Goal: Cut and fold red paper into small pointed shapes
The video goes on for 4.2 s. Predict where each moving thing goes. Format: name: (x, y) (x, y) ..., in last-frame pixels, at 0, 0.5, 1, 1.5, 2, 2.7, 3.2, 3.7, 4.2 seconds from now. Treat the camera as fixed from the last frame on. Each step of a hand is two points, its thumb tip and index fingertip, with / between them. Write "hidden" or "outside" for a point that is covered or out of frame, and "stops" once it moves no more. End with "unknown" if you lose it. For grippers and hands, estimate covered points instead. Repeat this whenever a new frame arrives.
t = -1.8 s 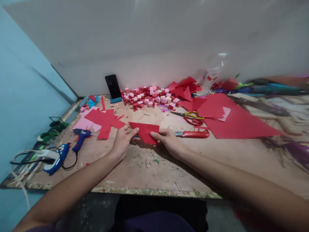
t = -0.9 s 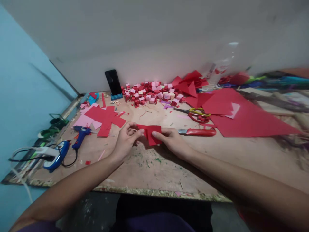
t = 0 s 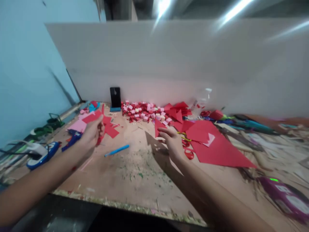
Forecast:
creased red paper square: hidden hidden hidden (192, 132) (189, 130) (201, 129) (204, 120) (138, 143) (125, 177)
blue pen: (117, 151) (118, 150) (121, 150) (121, 149) (121, 149) (121, 148) (122, 147) (110, 157) (110, 157)
yellow-handled scissors: (183, 137) (183, 137) (183, 137) (183, 137) (177, 133) (182, 133) stops
left hand: (106, 115)/(101, 124) (122, 137)/(118, 146) (124, 146)/(119, 154) (124, 148)/(118, 156) (125, 149)/(118, 157) (125, 149)/(118, 157) (126, 143)/(122, 150) (134, 143)/(130, 138) (125, 176)/(127, 167)
right hand: (160, 131)/(157, 129) (179, 103)/(181, 100) (200, 141)/(195, 139) (191, 137)/(189, 136) (186, 135)/(185, 136) (204, 131)/(209, 129) (210, 118)/(209, 120) (146, 138)/(150, 143) (130, 184)/(136, 179)

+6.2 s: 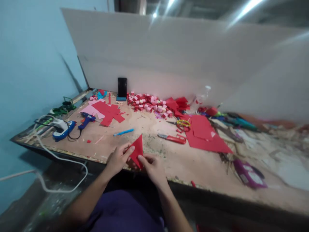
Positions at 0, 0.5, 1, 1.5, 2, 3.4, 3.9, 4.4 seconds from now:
creased red paper square: (137, 151) (140, 154) (143, 157) (140, 165) (139, 168) (142, 153) (141, 147) (144, 154)

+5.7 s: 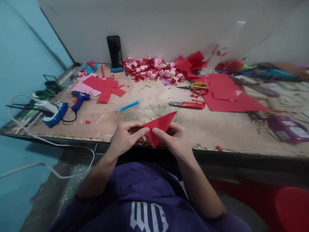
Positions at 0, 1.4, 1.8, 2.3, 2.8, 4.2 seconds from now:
creased red paper square: (158, 127) (156, 134) (157, 136) (158, 139) (153, 129) (137, 117)
left hand: (150, 129)/(150, 131) (149, 127)/(144, 137) (151, 128)/(146, 138) (153, 131)/(148, 140) (145, 124)/(141, 134) (125, 113)/(127, 127)
right hand: (152, 129)/(152, 127) (159, 122)/(156, 131) (164, 121)/(161, 127) (168, 117)/(165, 121) (154, 126)/(154, 135) (145, 133)/(145, 141)

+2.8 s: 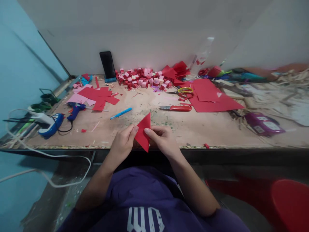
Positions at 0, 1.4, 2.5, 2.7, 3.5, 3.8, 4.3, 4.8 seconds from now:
creased red paper square: (143, 131) (129, 122) (142, 128) (142, 126) (138, 125) (149, 121) (143, 126) (142, 127)
left hand: (137, 127)/(134, 138) (118, 119)/(120, 131) (135, 125)/(134, 135) (136, 127)/(135, 134) (139, 131)/(136, 134) (136, 129)/(132, 133) (136, 130)/(133, 132) (136, 127)/(134, 126)
right hand: (143, 129)/(145, 137) (136, 136)/(137, 143) (145, 126)/(145, 132) (146, 125)/(146, 126) (135, 141)/(137, 117) (143, 129)/(141, 120) (146, 126)/(145, 120) (145, 129)/(146, 121)

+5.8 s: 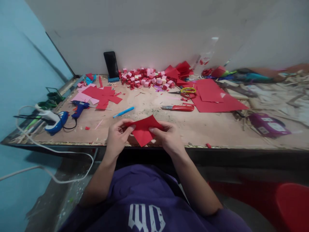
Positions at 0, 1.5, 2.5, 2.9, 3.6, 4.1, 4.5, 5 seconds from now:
creased red paper square: (144, 130) (137, 131) (136, 134) (140, 125) (140, 124) (147, 122) (150, 121) (146, 120)
left hand: (135, 124)/(133, 123) (133, 120)/(132, 123) (128, 119)/(127, 122) (131, 121)/(132, 117) (134, 122)/(133, 120) (136, 128)/(139, 121) (144, 136)/(152, 129) (143, 132)/(147, 127)
right hand: (148, 127)/(147, 123) (145, 127)/(143, 131) (143, 131)/(142, 135) (149, 123)/(145, 123) (138, 140)/(140, 114) (152, 120)/(150, 128) (155, 119)/(150, 122) (161, 120)/(147, 121)

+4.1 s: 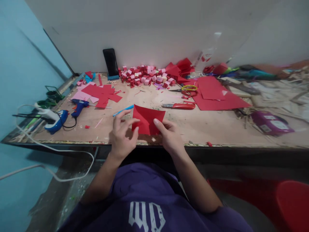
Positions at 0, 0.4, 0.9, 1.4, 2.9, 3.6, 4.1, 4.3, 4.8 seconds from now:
creased red paper square: (147, 121) (150, 119) (146, 118) (145, 126) (145, 138) (140, 131) (138, 129) (137, 128) (135, 127)
left hand: (136, 126)/(139, 120) (144, 135)/(152, 127) (143, 131)/(147, 125) (142, 130)/(140, 125) (141, 128)/(139, 135) (135, 121)/(134, 131) (133, 119)/(131, 130) (131, 118)/(130, 130) (129, 118)/(128, 130)
right hand: (152, 119)/(150, 127) (156, 117)/(150, 121) (161, 119)/(147, 120) (147, 127)/(143, 124) (141, 134)/(140, 134) (142, 129)/(142, 136) (141, 130)/(140, 136) (141, 131)/(141, 138) (140, 133)/(141, 141)

